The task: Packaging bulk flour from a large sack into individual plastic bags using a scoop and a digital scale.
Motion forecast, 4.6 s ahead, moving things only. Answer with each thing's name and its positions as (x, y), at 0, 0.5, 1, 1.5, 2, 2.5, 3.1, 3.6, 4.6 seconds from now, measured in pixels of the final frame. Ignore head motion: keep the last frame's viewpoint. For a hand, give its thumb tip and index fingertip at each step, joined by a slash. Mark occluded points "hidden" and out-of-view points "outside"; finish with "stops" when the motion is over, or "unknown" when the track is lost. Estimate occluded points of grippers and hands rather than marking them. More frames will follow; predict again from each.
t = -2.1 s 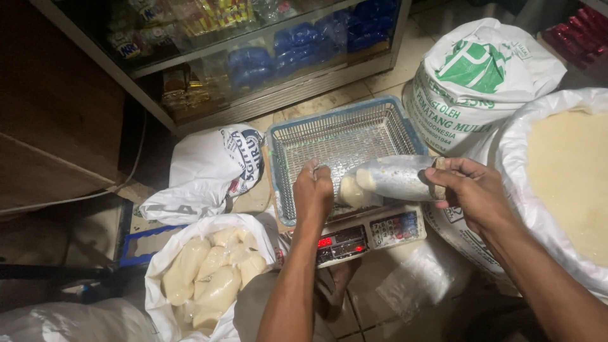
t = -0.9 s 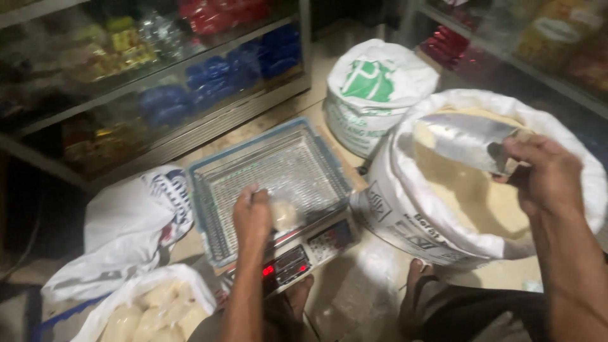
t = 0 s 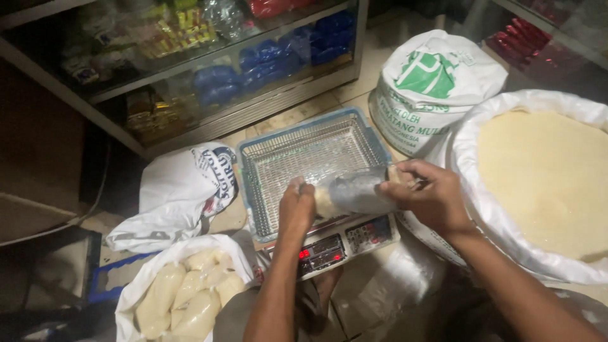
metal scoop: (363, 191) (343, 199) (351, 194) (367, 189) (373, 189) (387, 191) (560, 154) (494, 156) (362, 193)
left hand: (314, 186)/(307, 179) (313, 195)/(308, 190) (310, 189)/(305, 182) (306, 180)/(297, 175) (301, 181)/(293, 175) (299, 181)/(291, 172) (310, 180)/(302, 170) (306, 181)/(299, 172) (310, 187)/(311, 183)
right hand: (379, 189)/(395, 165) (342, 196)/(350, 190) (365, 189)/(377, 177) (387, 182)/(400, 178) (392, 179)/(403, 178) (420, 185)/(419, 184) outside (527, 163)/(544, 149) (378, 187)/(392, 168)

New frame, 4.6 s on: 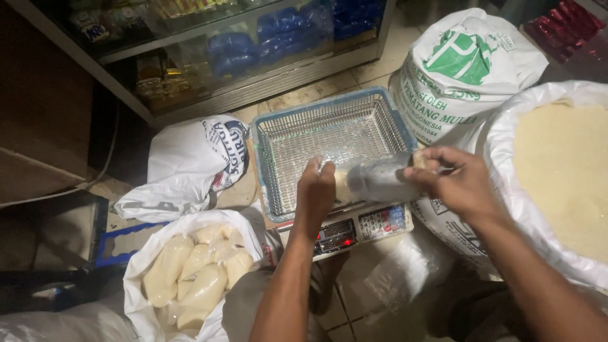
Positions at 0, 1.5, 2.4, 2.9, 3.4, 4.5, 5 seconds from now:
metal scoop: (386, 180) (394, 178) (507, 154) outside (404, 180) (381, 180) (392, 180)
left hand: (327, 170)/(328, 166) (318, 156)/(308, 152) (318, 161)/(311, 152) (319, 161)/(312, 152) (323, 162)/(314, 158) (320, 159)/(311, 156) (316, 157)/(308, 154)
right hand: (404, 174)/(420, 155) (411, 168)/(424, 165) (554, 160)/(549, 157) outside (413, 177)/(432, 159) (401, 171)/(415, 167) (414, 172)/(425, 170)

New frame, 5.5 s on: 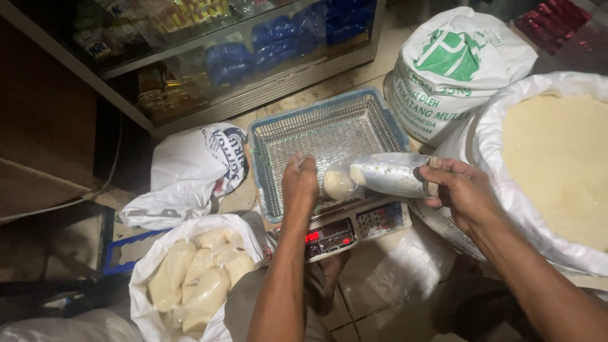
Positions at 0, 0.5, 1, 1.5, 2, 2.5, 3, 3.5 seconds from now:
metal scoop: (393, 175) (478, 149) outside (571, 172) (566, 177) stops
left hand: (311, 156)/(303, 154) (313, 153)/(306, 146) (310, 149)/(314, 148) (303, 155)/(311, 156) (296, 152)/(291, 145) (334, 172)/(332, 181) (334, 173)/(334, 166) (321, 154)/(325, 143)
right hand: (415, 167)/(425, 166) (528, 156)/(522, 151) outside (571, 180)/(590, 155) (478, 145)/(484, 121) (347, 179)/(338, 164) (340, 169)/(334, 167) (337, 170)/(327, 164)

